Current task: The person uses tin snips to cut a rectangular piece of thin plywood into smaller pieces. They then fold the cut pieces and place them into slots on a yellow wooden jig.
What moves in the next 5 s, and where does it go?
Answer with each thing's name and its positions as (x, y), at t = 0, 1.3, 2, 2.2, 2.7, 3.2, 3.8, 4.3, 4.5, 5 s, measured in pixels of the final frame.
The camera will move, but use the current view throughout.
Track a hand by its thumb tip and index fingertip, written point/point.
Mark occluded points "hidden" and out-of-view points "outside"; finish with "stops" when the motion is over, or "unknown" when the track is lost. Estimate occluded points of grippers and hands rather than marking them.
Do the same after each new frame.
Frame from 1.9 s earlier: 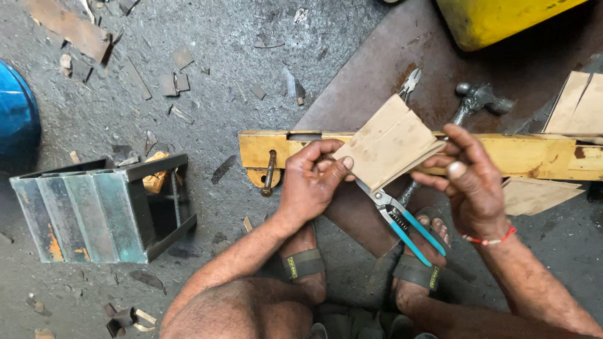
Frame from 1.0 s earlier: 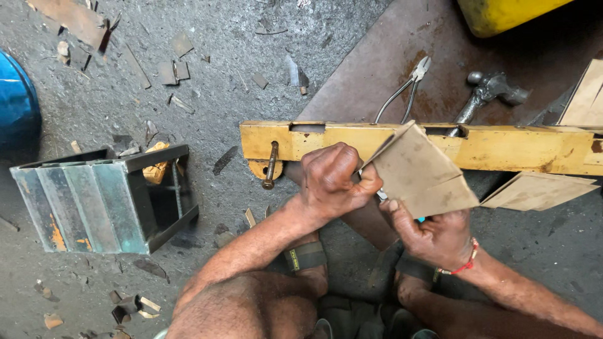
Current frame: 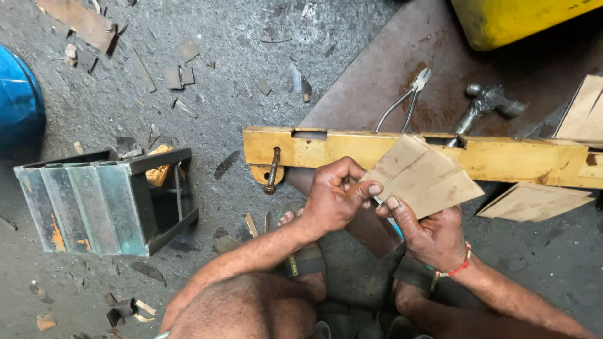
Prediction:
tan slitted sheet piece: (421, 177) (365, 207) (466, 114) (446, 118) (511, 143) (501, 185) (471, 147) (397, 104) (409, 110) (385, 120)
long yellow slotted jig: (466, 158) (466, 158) (430, 162) (429, 160) (439, 182) (437, 200) (456, 173) (435, 166) (439, 170) (438, 177)
left hand: (378, 186)/(371, 184) (350, 227)/(360, 222) (250, 120)/(245, 127) (257, 124)/(254, 126) (251, 137)/(249, 128) (269, 138)/(258, 111) (278, 82)/(280, 85) (277, 83)/(273, 81) (299, 142)/(273, 80) (294, 200)/(285, 116)
right hand: (396, 200)/(388, 200) (388, 280)/(370, 208) (487, 134)/(495, 132) (467, 138)/(480, 133) (523, 170)/(529, 170) (494, 211)/(512, 196) (496, 170)/(518, 162) (413, 115)/(428, 114) (421, 130)/(432, 126) (398, 139)/(412, 135)

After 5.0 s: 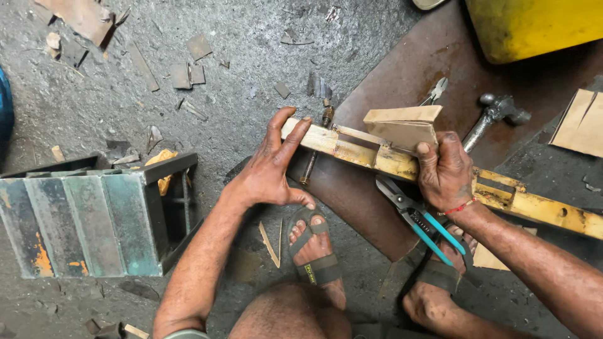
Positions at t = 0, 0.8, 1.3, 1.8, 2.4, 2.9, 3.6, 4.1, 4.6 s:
tan slitted sheet piece: (403, 126) (402, 121) (409, 110) (363, 130) (359, 135) (354, 127) (357, 146) (356, 179) (364, 173)
long yellow slotted jig: (450, 181) (448, 174) (457, 167) (450, 169) (453, 176) (459, 175) (455, 182) (458, 197) (455, 189)
left hand: (312, 207)/(307, 121) (321, 161)/(314, 110) (321, 153)/(316, 101) (322, 160)/(315, 108) (321, 161)/(316, 110) (324, 159)/(318, 109) (321, 169)/(316, 121) (312, 170)/(345, 129) (312, 162)/(340, 136)
right hand: (418, 144)/(429, 141) (418, 138)/(430, 136) (429, 124)/(441, 119) (386, 150)/(398, 137) (384, 155)/(393, 144) (370, 151)/(385, 139) (369, 169)/(379, 157) (376, 200)/(369, 156) (380, 195)/(361, 153)

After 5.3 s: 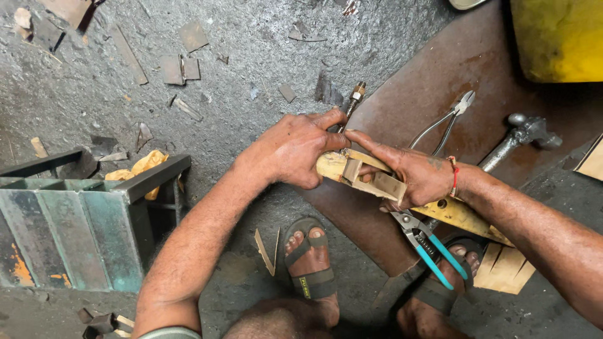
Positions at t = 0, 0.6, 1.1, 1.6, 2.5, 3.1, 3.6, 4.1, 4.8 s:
tan slitted sheet piece: (373, 178) (363, 176) (368, 177) (362, 186) (355, 196) (364, 182) (371, 179) (379, 170) (384, 186)
left hand: (319, 170)/(343, 147) (313, 171)/(337, 132) (358, 201)/(370, 177) (365, 224)/(366, 197) (351, 209)/(326, 198) (344, 173)/(297, 157) (366, 194)/(375, 178) (367, 189)/(376, 174) (368, 196)/(376, 183)
right hand: (383, 210)/(348, 131) (379, 202)/(349, 124) (382, 200)/(341, 126) (380, 203)/(338, 133) (380, 207)/(336, 144) (382, 201)/(343, 141) (376, 201)/(338, 136) (382, 164)/(344, 141) (394, 197)/(347, 149)

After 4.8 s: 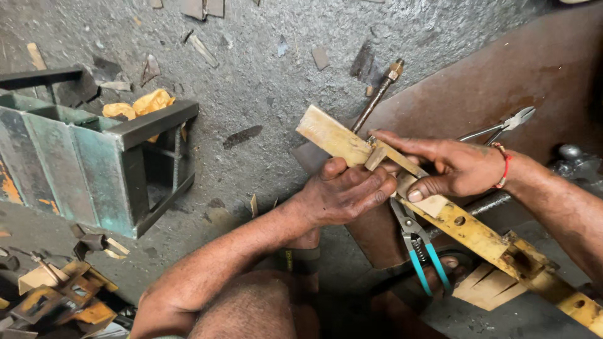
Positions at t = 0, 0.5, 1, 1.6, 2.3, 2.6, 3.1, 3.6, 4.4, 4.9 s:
tan slitted sheet piece: (403, 185) (389, 192) (387, 177) (376, 182) (385, 172) (389, 165) (407, 134) (418, 172) (415, 186) (396, 198)
long yellow slotted jig: (482, 240) (474, 258) (485, 250) (480, 241) (526, 267) (531, 270) (569, 258) outside (558, 303) (558, 303)
left hand: (383, 191)/(396, 181) (378, 195)/(397, 191) (377, 169)/(396, 171) (370, 181)/(369, 164) (389, 194)/(404, 135) (385, 201)/(414, 108) (427, 114)/(466, 65) (389, 136)/(426, 102) (319, 194)/(381, 190) (361, 224)/(358, 197)
right hand: (410, 198)/(374, 133) (388, 203)/(366, 150) (393, 186)/(365, 135) (393, 195)/(362, 154) (393, 167)/(359, 129) (416, 134)/(376, 111) (478, 75)/(436, 94) outside/(575, 40) (450, 176)/(423, 146) (419, 198)/(404, 160)

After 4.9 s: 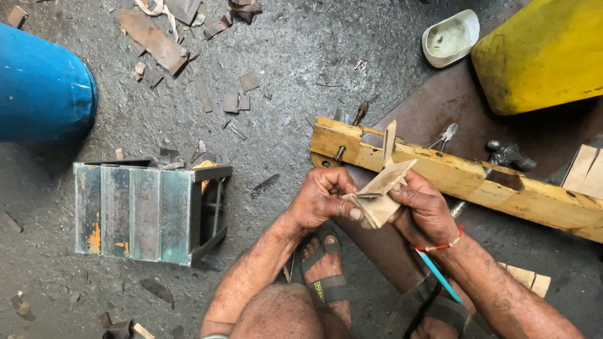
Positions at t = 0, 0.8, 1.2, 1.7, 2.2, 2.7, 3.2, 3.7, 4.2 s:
tan slitted sheet piece: (382, 191) (340, 201) (340, 218) (337, 216) (345, 198) (349, 222) (354, 217) (341, 210) (342, 214)
left hand: (363, 212)/(356, 196) (314, 156)/(324, 165) (318, 171)/(326, 181) (315, 164)/(325, 177) (301, 166)/(323, 167) (349, 231)/(348, 203) (351, 228)/(343, 190) (343, 211)/(339, 197) (343, 198)/(344, 197)
right hand: (397, 187)/(380, 170) (402, 179)/(363, 187) (373, 238)/(358, 217) (372, 223)/(357, 212) (369, 205)/(364, 196) (373, 215)/(367, 199) (361, 218)/(370, 204) (353, 214)/(348, 205) (354, 220)/(357, 218)

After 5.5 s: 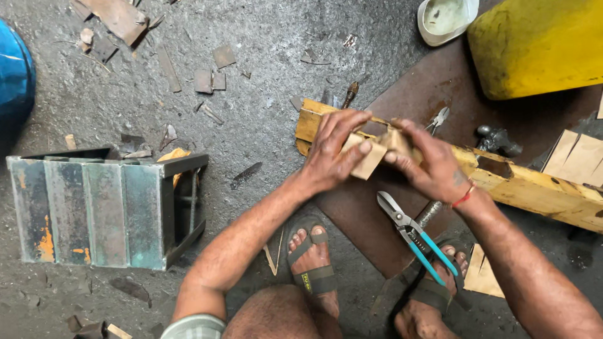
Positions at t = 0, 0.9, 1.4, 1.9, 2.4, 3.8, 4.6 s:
tan slitted sheet piece: (371, 153) (370, 140) (368, 147) (370, 146) hidden (395, 143) (395, 143)
long yellow slotted jig: (476, 173) (480, 171) (482, 174) (482, 182) (489, 183) stops
tan slitted sheet piece: (484, 273) (484, 273) (484, 273) (484, 273) (492, 285) (538, 219) (543, 219)
left hand: (382, 139)/(380, 103) (383, 120)/(395, 109) (361, 166)/(371, 113) (344, 156)/(351, 114) (437, 191)/(437, 137) (500, 207)/(491, 205) (493, 224)/(494, 219)
right hand: (388, 157)/(397, 121) (391, 138)/(396, 114) (388, 180)/(391, 124) (529, 258)/(556, 232) (492, 285)/(509, 275) (508, 244)/(503, 238) (510, 239)/(503, 231)

